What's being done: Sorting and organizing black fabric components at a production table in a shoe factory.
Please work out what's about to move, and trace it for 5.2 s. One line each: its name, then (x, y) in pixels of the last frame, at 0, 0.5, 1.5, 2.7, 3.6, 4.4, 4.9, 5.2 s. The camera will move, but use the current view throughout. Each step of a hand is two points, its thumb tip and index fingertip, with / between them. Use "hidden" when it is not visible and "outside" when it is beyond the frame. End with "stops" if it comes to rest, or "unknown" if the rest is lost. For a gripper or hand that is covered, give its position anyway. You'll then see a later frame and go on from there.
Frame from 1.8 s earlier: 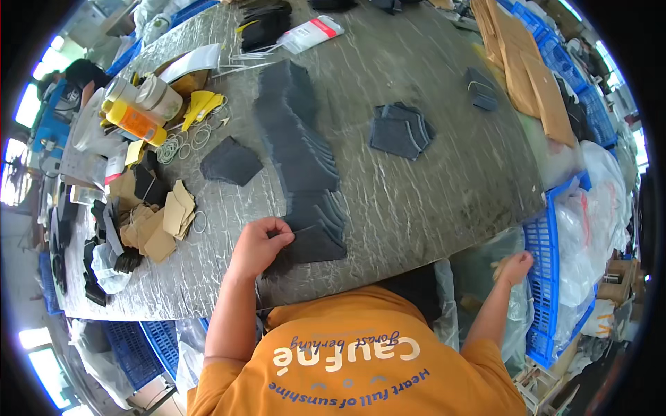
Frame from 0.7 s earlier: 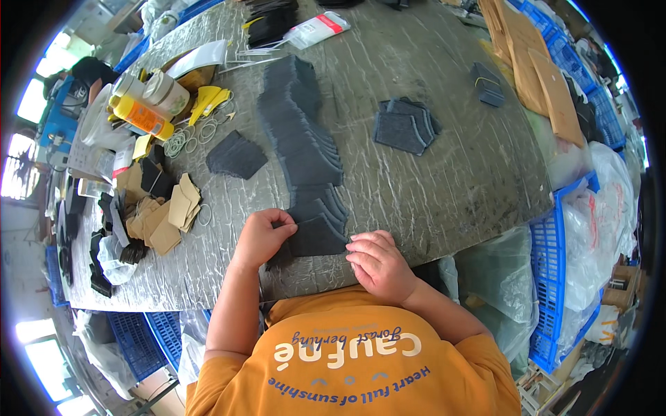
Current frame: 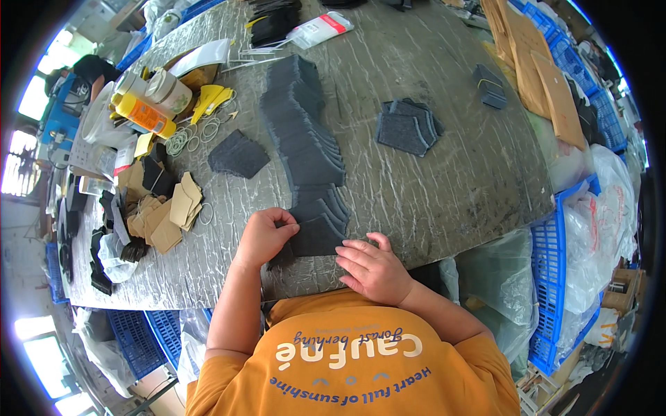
black fabric piece: (314, 238) (316, 236) (403, 147) stops
left hand: (294, 229)/(291, 229) (298, 229)/(292, 227) (324, 223)/(321, 210) (288, 222)/(286, 222) (289, 217)/(286, 218) stops
right hand: (346, 280)/(343, 263) (335, 286)/(329, 252) (321, 251)/(319, 250) (351, 252)/(352, 247) (349, 253)/(349, 246) stops

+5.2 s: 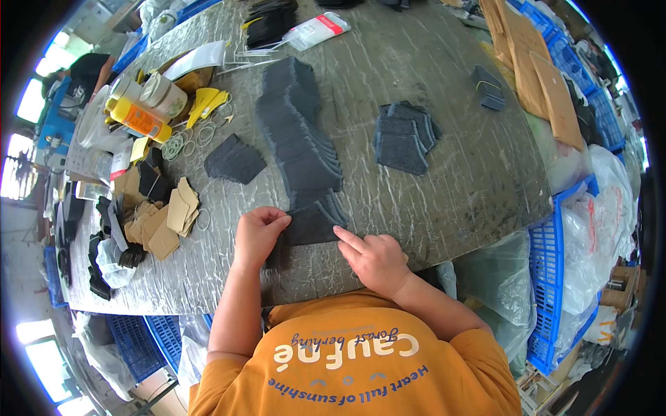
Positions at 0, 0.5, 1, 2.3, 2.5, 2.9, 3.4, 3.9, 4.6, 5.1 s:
black fabric piece: (313, 227) (313, 223) (362, 180) (393, 160) stops
black fabric piece: hidden hidden hidden (305, 211) (309, 211) (298, 206) (307, 240) stops
left hand: (286, 221)/(284, 221) (288, 217)/(283, 218) (293, 204)/(293, 216) (276, 213)/(274, 214) (284, 203)/(283, 204) (272, 204)/(270, 204) (280, 233)/(279, 233) (286, 232)/(285, 231) stops
right hand: (350, 256)/(344, 248) (339, 254)/(333, 239) (376, 178)/(380, 159) (405, 204)/(402, 204) (349, 254)/(349, 242) (335, 250)/(333, 230) (347, 273)/(343, 267) (348, 269)/(345, 262) stops

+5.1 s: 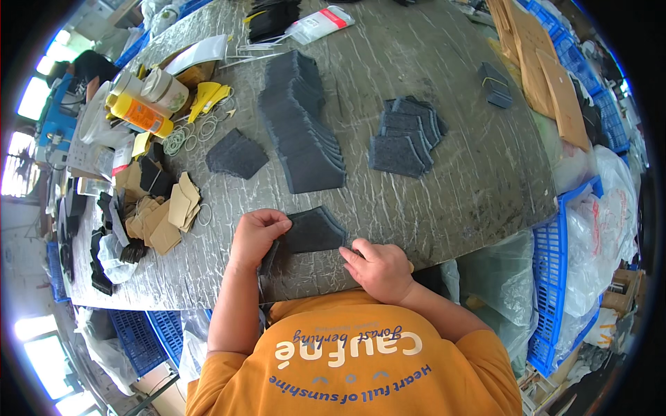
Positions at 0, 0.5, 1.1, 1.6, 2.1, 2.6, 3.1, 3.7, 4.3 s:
black fabric piece: (312, 232) (309, 229) (312, 231) (313, 230) (324, 231) (397, 166) stops
black fabric piece: hidden hidden hidden hidden hidden hidden (326, 260) (313, 223) (315, 228)
bunch of tan backing papers: hidden hidden hidden (406, 260) (362, 229) (348, 248) (360, 275) (409, 232) (388, 257)
left hand: (288, 225)/(287, 224) (284, 222)/(283, 221) (286, 225)/(285, 225) (289, 225)/(285, 225) (300, 229)/(294, 231) (331, 213)/(325, 216) (331, 224)/(334, 227) (286, 226)/(284, 228) (288, 227)/(286, 228)
right hand: (350, 264)/(346, 255) (349, 262)/(345, 253) (350, 261)/(346, 253) (344, 268)/(337, 250) (340, 233)/(345, 206) (325, 254)/(323, 250) (341, 247)/(333, 242) (413, 197)/(418, 196) (371, 233)/(374, 226)

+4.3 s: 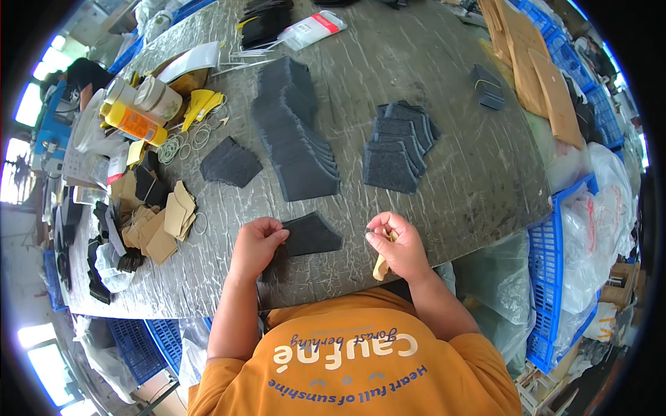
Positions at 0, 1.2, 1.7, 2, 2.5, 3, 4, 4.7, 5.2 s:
black fabric piece: (310, 235) (318, 236) (390, 169) (390, 169) (390, 169) (390, 169) (390, 169) (390, 169) hidden
black fabric piece: hidden hidden hidden hidden hidden (325, 256) (315, 250) (313, 247) (397, 165)
bunch of tan backing papers: (383, 262) (351, 240) (348, 257) (346, 268) (342, 287) (418, 247) hidden hidden hidden
fanned stack of dark fabric pieces: (307, 174) (307, 174) (300, 173) (304, 204) (306, 198) stops
left hand: (283, 234)/(281, 235) (295, 233)/(290, 232) (291, 216)/(308, 233) (255, 215)/(274, 225) (301, 220)/(313, 231) (300, 257)/(295, 254) (293, 241)/(291, 240) (294, 238)/(292, 236) (257, 175)/(242, 161)
right hand: (366, 239)/(368, 232) (327, 235)/(329, 215) (306, 173)/(294, 132) (307, 235)/(300, 202) (312, 268)/(307, 268) (435, 211)/(428, 212) (424, 249)/(428, 231) (333, 301)/(320, 262) (407, 169)/(418, 143)

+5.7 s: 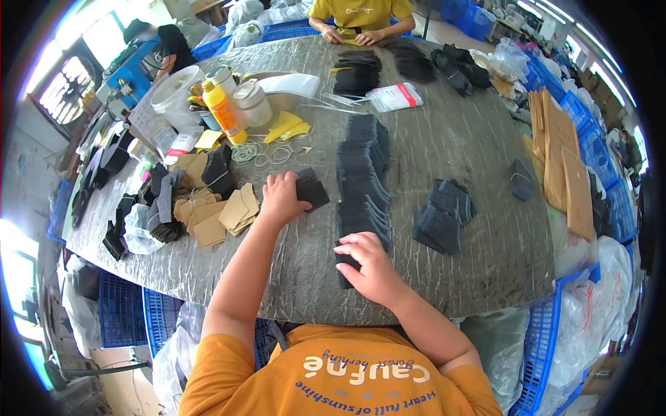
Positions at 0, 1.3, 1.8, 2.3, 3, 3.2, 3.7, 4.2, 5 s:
black fabric piece: hidden hidden hidden (355, 304) (353, 285) (354, 285) (356, 284) (356, 284) (363, 282)
stack of paper-backed black patches: (309, 190) (321, 284) (333, 296) (346, 308) hidden hidden hidden hidden hidden
left hand: (306, 208)/(295, 180) (300, 242)/(323, 256) (370, 304)/(370, 256) (359, 296)/(374, 281) (331, 276)/(330, 273) (335, 273)/(333, 269) (337, 271)/(336, 268) (338, 272)/(336, 268) (339, 277)/(338, 273)
right hand: (340, 268)/(340, 253) (350, 291)/(352, 259) (355, 295)/(356, 291) (362, 301)/(356, 296) (381, 314)/(383, 311) (379, 316)/(379, 311) (381, 314)/(380, 311) (382, 313)/(382, 311) (378, 291)/(384, 279)

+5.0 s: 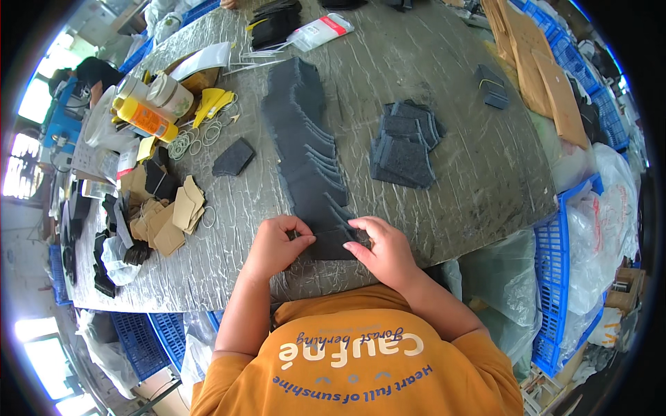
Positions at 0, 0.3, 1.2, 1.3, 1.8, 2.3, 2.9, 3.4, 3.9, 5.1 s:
black fabric piece: (331, 241) (373, 200) (397, 181) (397, 181) (397, 181) (397, 181) (397, 181) (397, 181) (397, 181) hidden
black fabric piece: hidden hidden hidden hidden (334, 271) (323, 233) (323, 233) (324, 232) (355, 227) (398, 175)
stack of paper-backed black patches: hidden hidden hidden hidden (320, 275) hidden hidden hidden hidden (338, 267)
tan backing paper: hidden hidden hidden hidden (352, 265) (385, 263) (418, 261) (419, 259) (394, 228) (371, 264)
left hand: (306, 241)/(303, 238) (307, 229)/(301, 218) (340, 251)/(334, 230) (346, 254)/(340, 235) (325, 269)/(334, 264) (295, 230)/(292, 230) (298, 227)/(295, 227) (301, 229)/(294, 228) (323, 221)/(314, 217) (335, 254)/(329, 238)
right hand: (350, 247)/(353, 233) (388, 195)/(392, 178) (328, 265)/(325, 264) (329, 270)/(324, 269) (348, 253)/(343, 253) (359, 258)/(357, 252) (361, 256)/(357, 251) (362, 259)/(364, 257) (369, 235)/(373, 210) (340, 242)/(337, 244)

